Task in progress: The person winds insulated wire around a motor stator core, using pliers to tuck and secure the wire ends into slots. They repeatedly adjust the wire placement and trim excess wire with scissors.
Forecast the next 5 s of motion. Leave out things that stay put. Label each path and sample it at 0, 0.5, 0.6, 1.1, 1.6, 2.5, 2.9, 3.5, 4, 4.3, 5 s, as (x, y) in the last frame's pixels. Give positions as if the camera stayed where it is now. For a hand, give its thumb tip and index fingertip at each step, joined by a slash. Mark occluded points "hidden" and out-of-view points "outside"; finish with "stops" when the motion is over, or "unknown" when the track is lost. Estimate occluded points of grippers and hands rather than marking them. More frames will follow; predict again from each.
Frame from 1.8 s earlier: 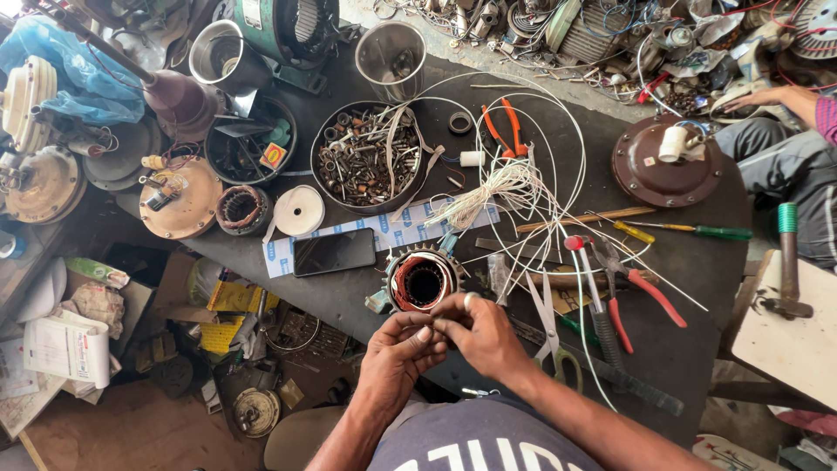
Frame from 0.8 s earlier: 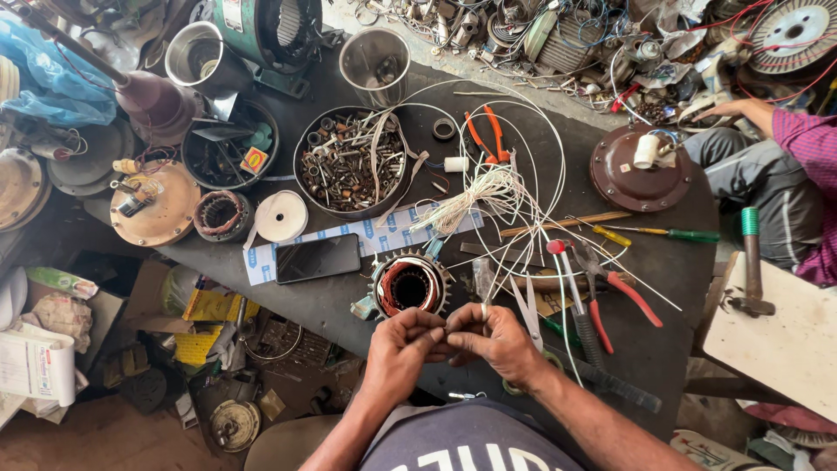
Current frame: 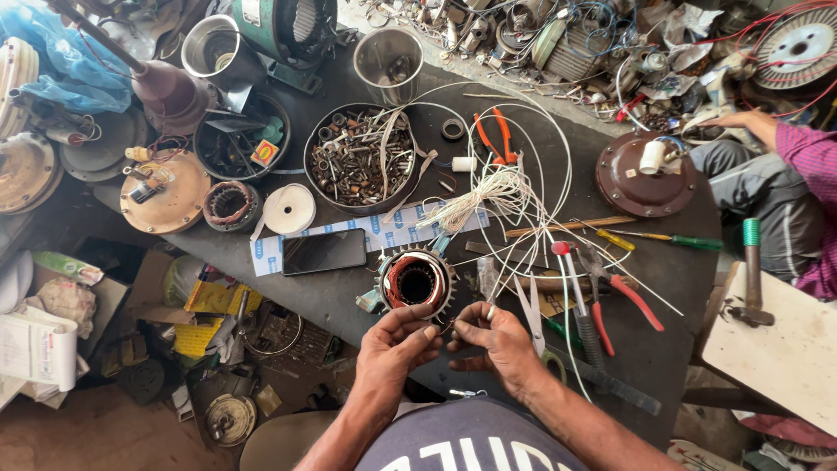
left hand: (428, 330)/(430, 311) (437, 334)/(439, 320) (439, 322)/(437, 313) (412, 346)/(418, 337) (422, 311)/(426, 299) (448, 326)/(450, 321) (443, 331)/(439, 328) (430, 327)/(434, 332) (419, 344)/(424, 348) (430, 346)/(434, 347) (437, 345)/(435, 337)
right hand: (459, 323)/(461, 321) (448, 334)/(447, 327) (447, 336)/(443, 328) (451, 329)/(453, 326) (463, 321)/(459, 320) (460, 336)/(463, 330) (459, 352)/(465, 343) (502, 322)/(499, 321) (469, 362)/(463, 364) (447, 355)/(449, 359) (450, 344)/(451, 347)

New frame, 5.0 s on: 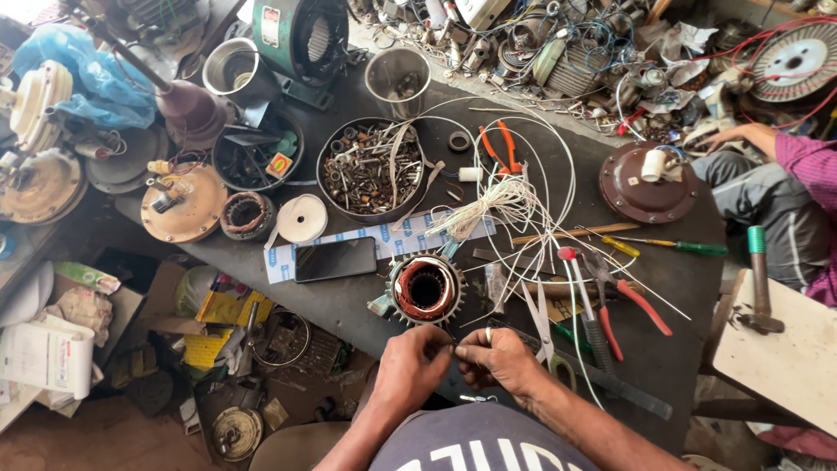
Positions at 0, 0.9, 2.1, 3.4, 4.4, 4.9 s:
left hand: (447, 348)/(446, 341) (443, 344)/(443, 336) (416, 341)/(413, 330) (459, 339)/(467, 336) (502, 372)/(525, 372) (459, 223)/(468, 218)
right hand: (459, 349)/(460, 353) (464, 347)/(462, 347) (469, 341)/(467, 341) (517, 384)/(534, 381) (457, 340)/(458, 348) (486, 425)/(494, 440)

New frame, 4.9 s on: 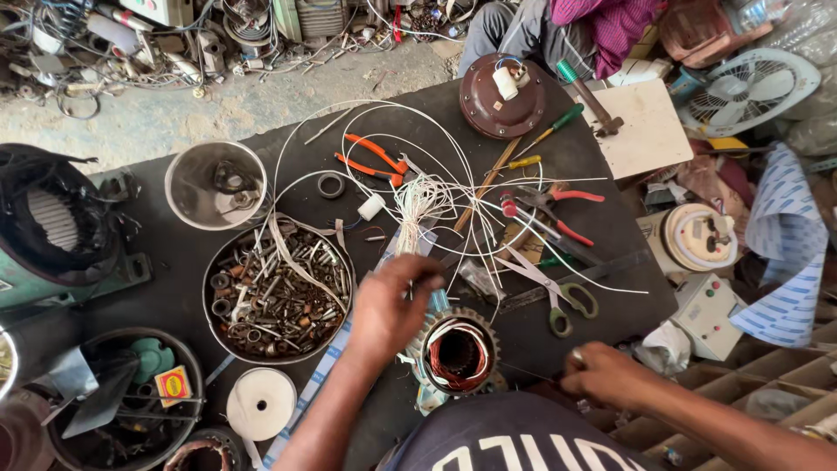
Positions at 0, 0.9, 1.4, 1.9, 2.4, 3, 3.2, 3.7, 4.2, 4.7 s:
motor stator with copper windings: (458, 353) (458, 353) (458, 353) (446, 346) (444, 341) stops
left hand: (439, 282)/(441, 270) (453, 390)/(455, 379) (393, 409)/(395, 405) (376, 356)/(377, 355) (391, 326)/(391, 324) (406, 308)/(406, 306) (380, 335)/(385, 334) (394, 313)/(397, 311) (392, 340)/(399, 342) (394, 340)/(403, 348)
right hand: (569, 385)/(584, 389) (640, 322)/(637, 316) (504, 342)/(493, 332) (450, 361)/(445, 352) (438, 360)/(445, 346) (447, 356)/(434, 336) (449, 360)/(434, 334) (456, 368)/(436, 346) stops

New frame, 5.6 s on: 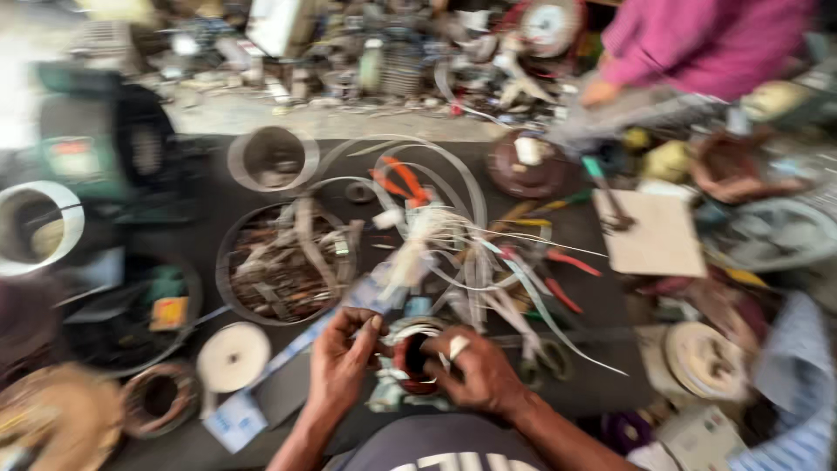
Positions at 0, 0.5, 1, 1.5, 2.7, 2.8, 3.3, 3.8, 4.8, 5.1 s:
green-handled scissors: (530, 340) (519, 339) (522, 364) (519, 336) (508, 341) stops
thin white sleeve piece: hidden hidden hidden hidden (520, 352) (521, 361) (501, 379) (487, 373) (459, 362) (480, 384)
left hand: (376, 323)/(379, 325) (492, 318)/(484, 311) (492, 317)/(482, 309) (449, 317)/(440, 311) (483, 290)/(466, 261) (449, 305)/(430, 263) (419, 354)/(444, 356) (421, 351)/(443, 351) (422, 351)/(444, 354) (428, 360)/(449, 349)
right hand: (441, 368)/(437, 350) (523, 373)/(536, 358) (520, 392)/(531, 368) (528, 369)/(535, 349) (536, 358)/(534, 342) (538, 371)/(536, 355) (513, 389)/(517, 380) (498, 379)/(502, 375) (465, 361)/(467, 357) (460, 363)/(465, 355)

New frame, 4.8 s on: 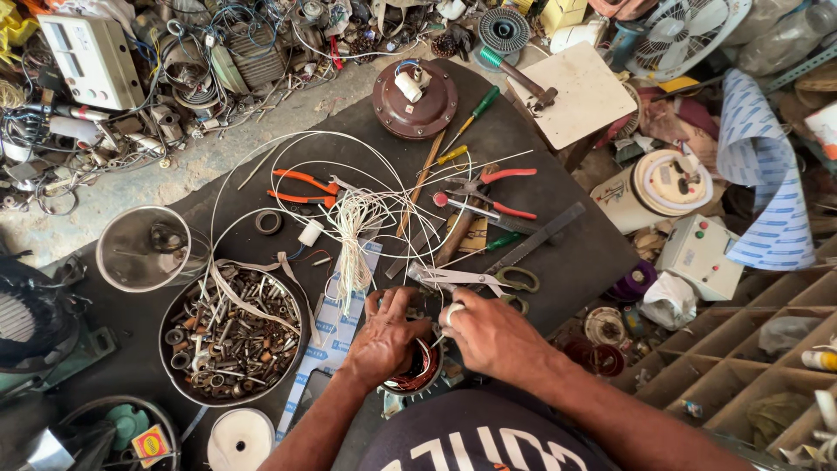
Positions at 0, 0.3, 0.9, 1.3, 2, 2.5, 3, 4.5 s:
motor stator with copper windings: (412, 362) (410, 362) (409, 349) (401, 348) stops
green-handled scissors: (488, 280) (488, 280) (488, 280) (488, 280) (488, 280) (488, 280) (471, 281) (504, 270)
thin white sleeve piece: (439, 340) (473, 351) (527, 370) (497, 330) (529, 314) (652, 274) (625, 343) (625, 343)
thicker white sleeve piece: hidden hidden hidden hidden hidden hidden (395, 147) (471, 251)
left hand: (408, 340)/(429, 331) (416, 346)/(430, 325) (439, 347)/(446, 330) (437, 341)/(441, 330) (449, 342)/(438, 306) (526, 278)/(519, 268) (400, 255)/(401, 255) (467, 197)/(466, 189)
right hand: (445, 335)/(447, 329) (443, 338)/(444, 327) (454, 328)/(453, 322) (502, 294)/(504, 288) (509, 278)/(504, 271) (524, 244)/(503, 221) (503, 300)/(500, 280) (524, 277)/(509, 274)

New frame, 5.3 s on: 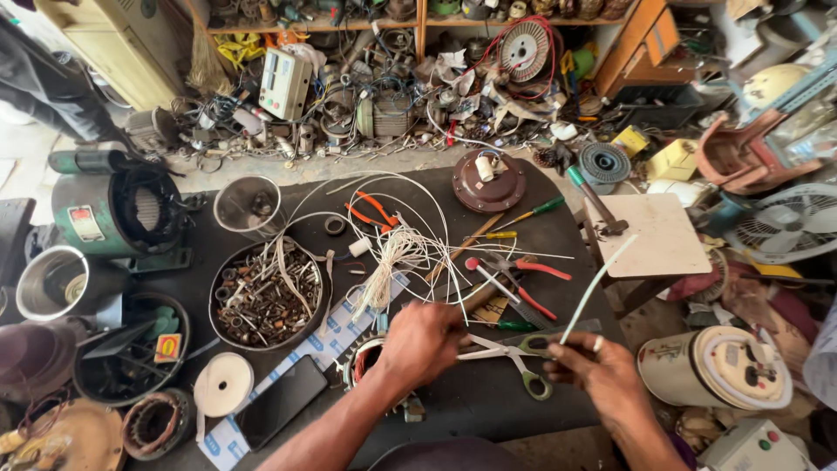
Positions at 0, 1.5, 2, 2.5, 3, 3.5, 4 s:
motor stator with copper windings: (374, 366) (374, 366) (374, 366) (374, 366) (387, 375) stops
thin white sleeve piece: hidden (460, 334) (458, 333) (435, 341) (439, 364) (424, 371) (418, 364)
thicker white sleeve piece: (592, 285) (590, 292) (586, 292) (547, 316) (513, 353) (494, 353) (464, 351)
left hand: (465, 335)/(462, 331) (470, 336)/(475, 331) (470, 337)/(475, 330) (427, 393)/(438, 366) (403, 363)/(413, 352) (394, 367)/(412, 362) (394, 362)/(406, 360)
right hand: (559, 348)/(555, 342) (513, 307)/(513, 307) (504, 313)/(507, 315) (462, 351)/(467, 347) (436, 383)/(441, 371) (429, 384)/(434, 375) (418, 386)/(421, 374)

